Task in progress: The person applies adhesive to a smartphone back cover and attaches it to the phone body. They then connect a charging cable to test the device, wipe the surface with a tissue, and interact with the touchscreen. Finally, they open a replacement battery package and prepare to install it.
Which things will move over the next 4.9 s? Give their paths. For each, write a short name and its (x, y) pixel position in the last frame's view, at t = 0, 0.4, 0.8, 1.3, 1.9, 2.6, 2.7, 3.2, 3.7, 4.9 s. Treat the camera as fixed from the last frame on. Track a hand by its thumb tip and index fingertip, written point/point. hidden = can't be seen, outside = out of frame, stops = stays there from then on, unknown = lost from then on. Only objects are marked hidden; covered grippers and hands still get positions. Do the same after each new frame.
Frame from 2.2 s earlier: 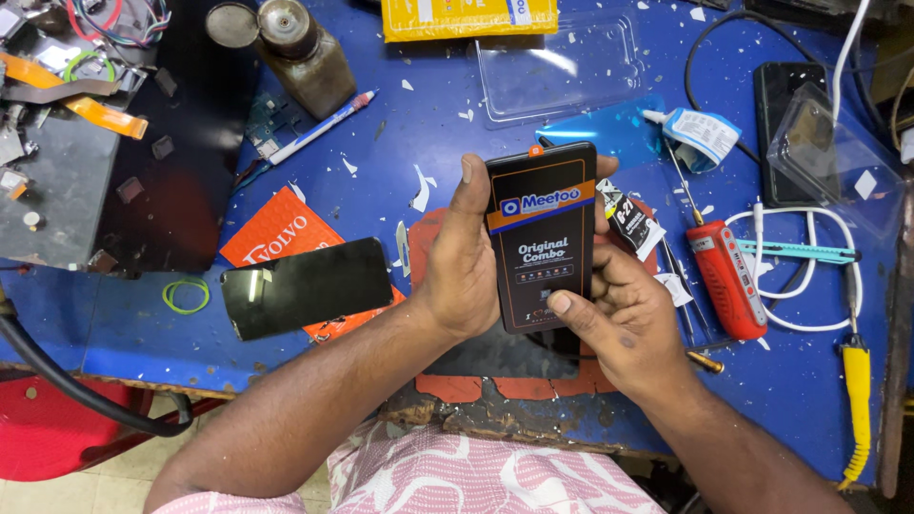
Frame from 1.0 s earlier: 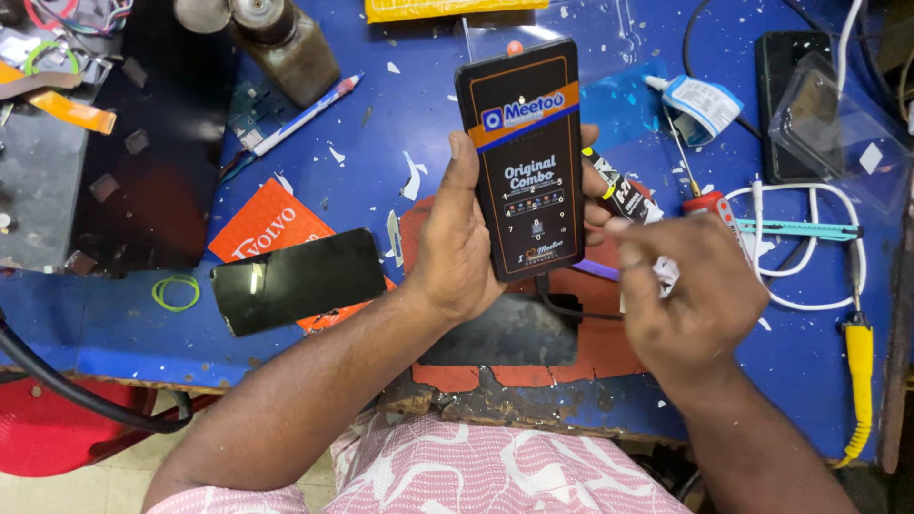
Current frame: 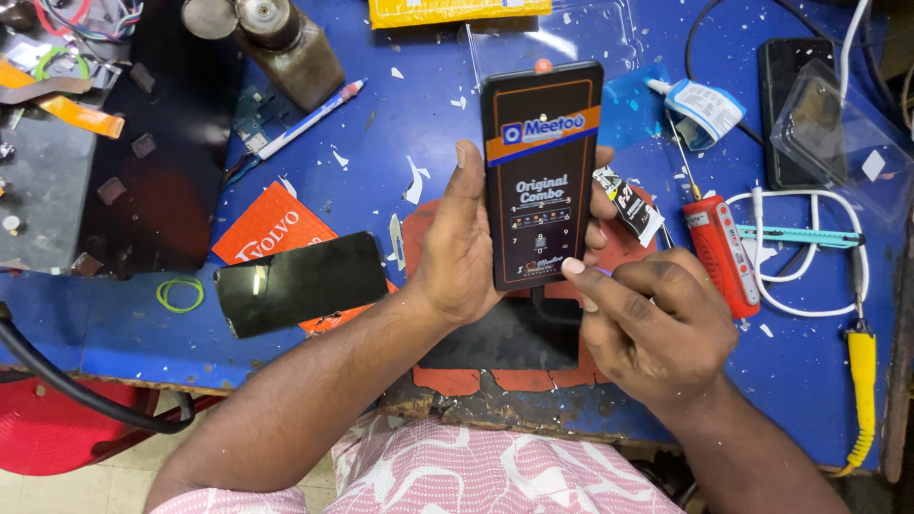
black smartphone: (541, 177) (552, 183) (548, 184) (552, 186) (554, 191) (549, 189) (549, 189) (547, 182) stops
yellow-backed phone display panel: (541, 177) (552, 183) (548, 184) (552, 186) (554, 191) (549, 189) (549, 189) (547, 182) stops
left hand: (451, 141)/(589, 160) (477, 144)/(592, 163) (475, 148)/(596, 172) (484, 154)/(599, 169) (488, 158)/(599, 178) (481, 159)/(592, 174) (481, 158)/(592, 174) (464, 140)/(595, 166) (456, 143)/(596, 178) (461, 140)/(594, 169)

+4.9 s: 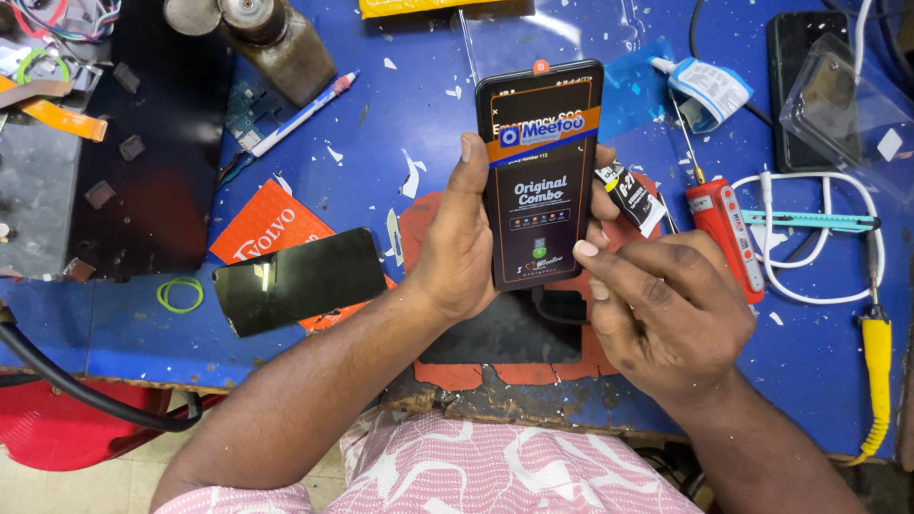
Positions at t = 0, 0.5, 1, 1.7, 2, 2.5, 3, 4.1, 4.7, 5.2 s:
black smartphone: (540, 176) (535, 172) (538, 175) (533, 174) (536, 177) (542, 187) (533, 180) (526, 172) (525, 170) (509, 162)
yellow-backed phone display panel: (540, 176) (535, 172) (538, 175) (533, 174) (536, 177) (542, 187) (533, 180) (526, 172) (525, 170) (509, 162)
left hand: (456, 132)/(595, 158) (453, 137)/(587, 151) (456, 138)/(584, 145) (448, 139)/(584, 154) (452, 143)/(583, 158) (463, 155)/(589, 174) (450, 150)/(581, 160) (438, 141)/(578, 156) (435, 137)/(574, 149) (419, 130)/(567, 139)
right hand: (590, 268)/(586, 247) (581, 273)/(563, 246) (567, 276)/(547, 258) (587, 272)/(563, 252) (575, 262)/(563, 242) (550, 280)/(539, 236) (575, 265)/(559, 234) (593, 274)/(564, 247) (557, 288)/(526, 265) (593, 291)/(556, 263)

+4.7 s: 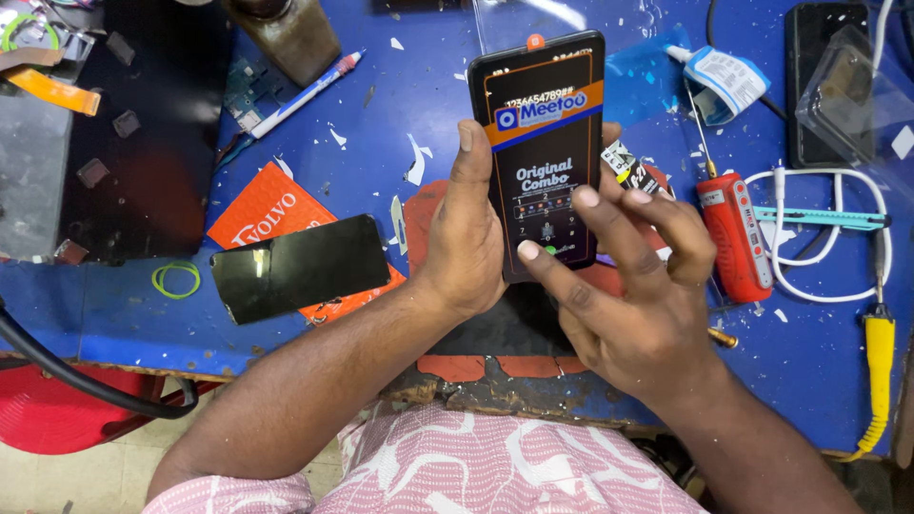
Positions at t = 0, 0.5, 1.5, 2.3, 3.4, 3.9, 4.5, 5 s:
black smartphone: (543, 157) (527, 147) (504, 213) (330, 258) (474, 343) (500, 356) (531, 318) (530, 329)
yellow-backed phone display panel: (543, 157) (527, 147) (504, 213) (330, 258) (474, 343) (491, 356) (482, 366) (510, 374)
left hand: (452, 119)/(594, 136) (436, 111)/(588, 125) (411, 185)/(440, 150) (163, 337)/(212, 235) (494, 383)/(507, 316) (538, 411)/(501, 312) (509, 426)/(492, 306) (522, 411)/(485, 282)
right hand: (570, 279)/(540, 255) (607, 283)/(572, 253) (667, 357)/(679, 308) (788, 358)/(861, 372) (542, 401)/(533, 347) (519, 442)/(533, 377) (590, 391)/(570, 326) (585, 412)/(564, 336)

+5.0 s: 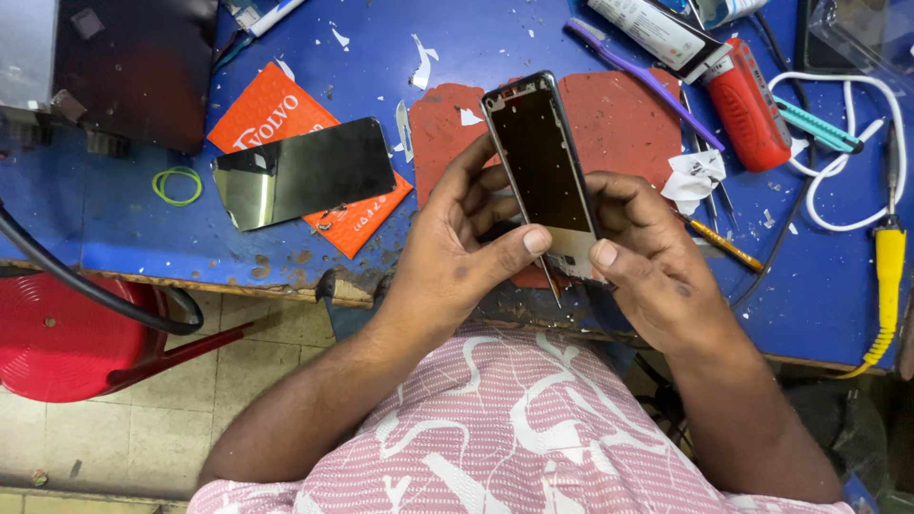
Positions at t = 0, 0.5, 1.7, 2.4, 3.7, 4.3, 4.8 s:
black smartphone: (546, 174) (632, 157) (681, 166) (705, 236) (601, 221) (582, 224) (585, 220)
yellow-backed phone display panel: (526, 214) (516, 176) (447, 130) (484, 243) (419, 232) (409, 199) (411, 196)
left hand: (540, 234)/(500, 132) (555, 226)/(492, 96) (505, 231)/(437, 40) (521, 319)/(486, 181) (441, 261)/(389, 142) (347, 201)/(308, 105) (288, 165)/(264, 109)
right hand: (601, 246)/(579, 186) (623, 275)/(638, 147) (593, 227)/(677, 89) (712, 288)/(832, 194) (604, 261)/(670, 175) (615, 284)/(651, 184) (732, 140)/(732, 126)

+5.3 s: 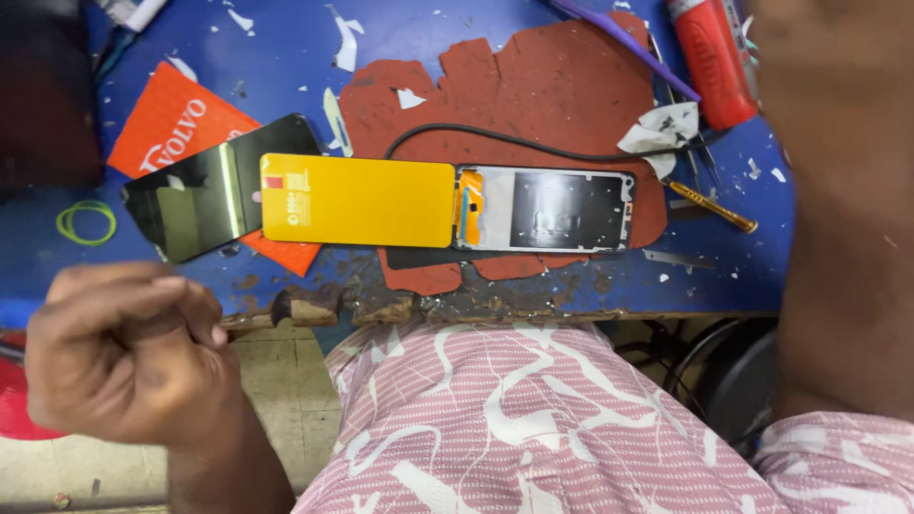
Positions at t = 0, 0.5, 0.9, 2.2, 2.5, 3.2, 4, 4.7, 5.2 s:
black and white adhesive tube: (630, 171) (638, 298) (620, 312) (559, 207) (560, 207) (577, 207) (602, 216) (637, 223) (661, 230)
left hand: (154, 279)/(161, 291) (542, 332)/(554, 283) (524, 329)/(511, 307) (493, 271)/(487, 269) (492, 273)/(485, 272) (491, 264)/(490, 267) (490, 267)/(495, 264) (489, 269)/(492, 269) (487, 276)/(490, 270)

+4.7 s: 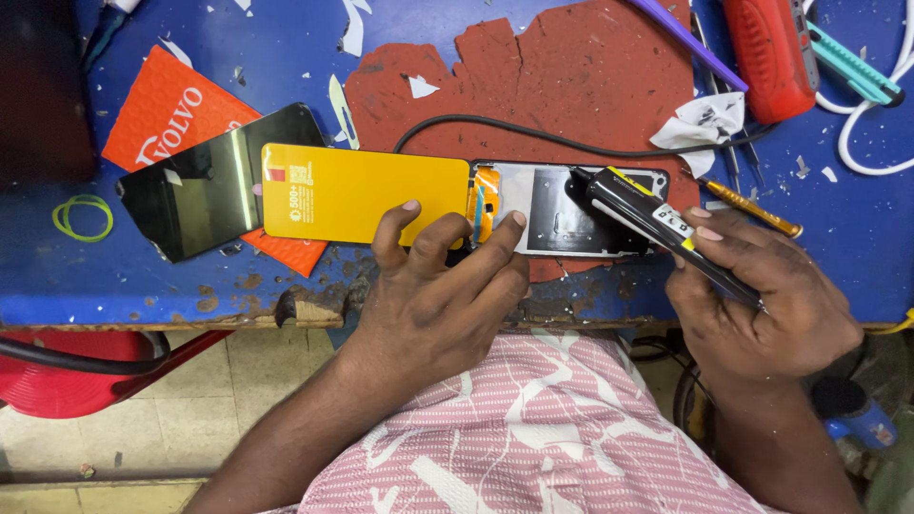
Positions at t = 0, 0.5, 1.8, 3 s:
black and white adhesive tube: (668, 231) (696, 240) (731, 260) (686, 299)
left hand: (503, 281)/(507, 281) (501, 288)/(504, 282) (486, 286)/(487, 268) (453, 284)/(460, 270)
right hand: (680, 242)/(714, 243) (714, 244)/(741, 244) (739, 272)/(777, 280) (700, 325)/(729, 328)

